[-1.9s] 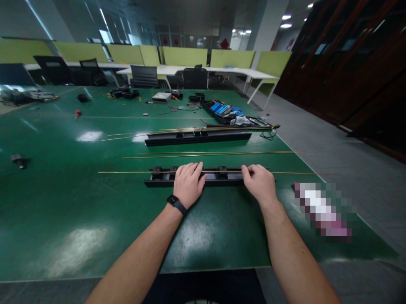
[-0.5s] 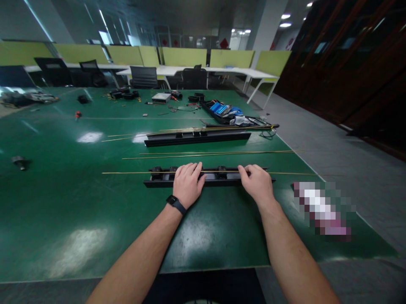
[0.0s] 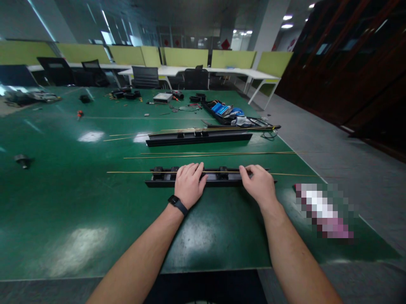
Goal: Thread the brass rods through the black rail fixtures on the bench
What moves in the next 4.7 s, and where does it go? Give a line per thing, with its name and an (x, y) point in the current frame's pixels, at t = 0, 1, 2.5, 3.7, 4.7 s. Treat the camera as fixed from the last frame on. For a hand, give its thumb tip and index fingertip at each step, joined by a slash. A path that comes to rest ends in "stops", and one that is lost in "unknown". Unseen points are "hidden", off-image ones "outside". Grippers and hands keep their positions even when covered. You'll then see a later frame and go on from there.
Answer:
thin brass rod: (215, 172) (218, 172) (226, 172) (230, 172) (231, 172)

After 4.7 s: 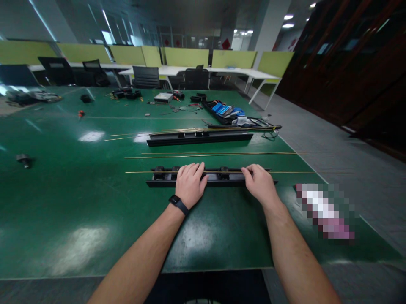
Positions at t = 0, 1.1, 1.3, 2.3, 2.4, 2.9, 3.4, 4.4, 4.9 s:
thin brass rod: (232, 172) (232, 172) (233, 172) (234, 172) (237, 173) (242, 173) (247, 173) (252, 173) (256, 173)

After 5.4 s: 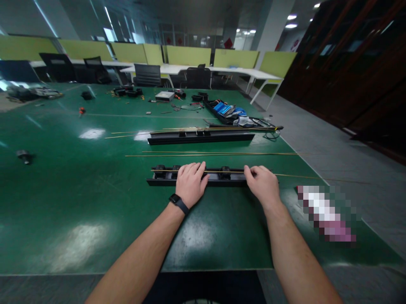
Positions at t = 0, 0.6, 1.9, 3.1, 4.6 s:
thin brass rod: (258, 173) (261, 173) (266, 173) (269, 174) (272, 174)

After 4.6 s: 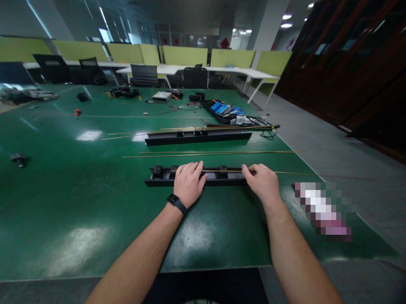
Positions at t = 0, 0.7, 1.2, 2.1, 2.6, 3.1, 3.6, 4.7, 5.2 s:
thin brass rod: (269, 172) (272, 172) (276, 172) (277, 172) (276, 172) (280, 172) (281, 173) (288, 173) (296, 174)
right hand: (243, 167)/(247, 173) (247, 166)/(249, 171) (251, 167)/(253, 173) (249, 167)/(252, 174) (241, 167)/(246, 174) (247, 167)/(252, 174) (243, 167)/(250, 174) (251, 167)/(258, 175) (257, 168)/(264, 176)

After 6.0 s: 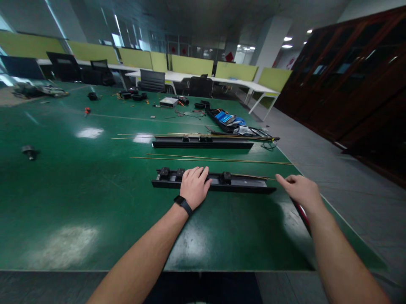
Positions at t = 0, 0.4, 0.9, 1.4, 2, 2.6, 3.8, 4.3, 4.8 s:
thin brass rod: (308, 182) (286, 159) (213, 153) (207, 158) (210, 157) (210, 157) (210, 157) (210, 157) hidden
black rail fixture with bundle of brass rods: (203, 142) (203, 142) (203, 142) (203, 142) (203, 142) (201, 141) (210, 138) (214, 131) (220, 142)
left hand: (210, 180)/(209, 169) (210, 179)/(209, 168) (210, 179)/(209, 169) (208, 180)/(209, 172) (214, 185)/(208, 166) (209, 177)/(205, 160) (205, 175)/(203, 160) (205, 174)/(203, 160) (206, 165)/(205, 153)
right hand: (276, 176)/(284, 186) (266, 154)/(276, 164) (184, 147)/(196, 154) (172, 158)/(176, 153) (206, 145)/(212, 137) (209, 147)/(211, 135) (215, 145)/(218, 134) (231, 142)/(236, 130) (241, 156)/(247, 141)

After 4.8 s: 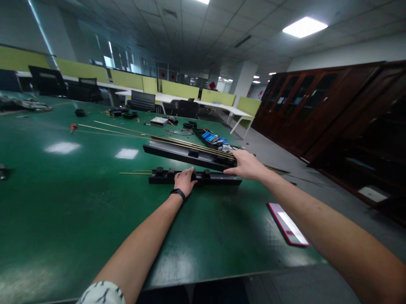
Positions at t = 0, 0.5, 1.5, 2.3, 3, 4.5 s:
black rail fixture with guide blocks: (195, 179) (195, 179) (195, 179) (197, 178) (196, 171) (198, 170)
black rail fixture with bundle of brass rods: (206, 159) (208, 182) (192, 208) (190, 206) (189, 206) (196, 199)
left hand: (195, 180)/(194, 168) (194, 215)/(193, 197) (186, 212)/(183, 194) (187, 209)/(184, 196) (187, 209)/(184, 196) (199, 201)/(194, 188)
right hand: (224, 170)/(228, 158) (219, 192)/(221, 177) (200, 215)/(201, 197) (208, 182)/(210, 172) (207, 170)/(211, 161) (226, 193)/(225, 190)

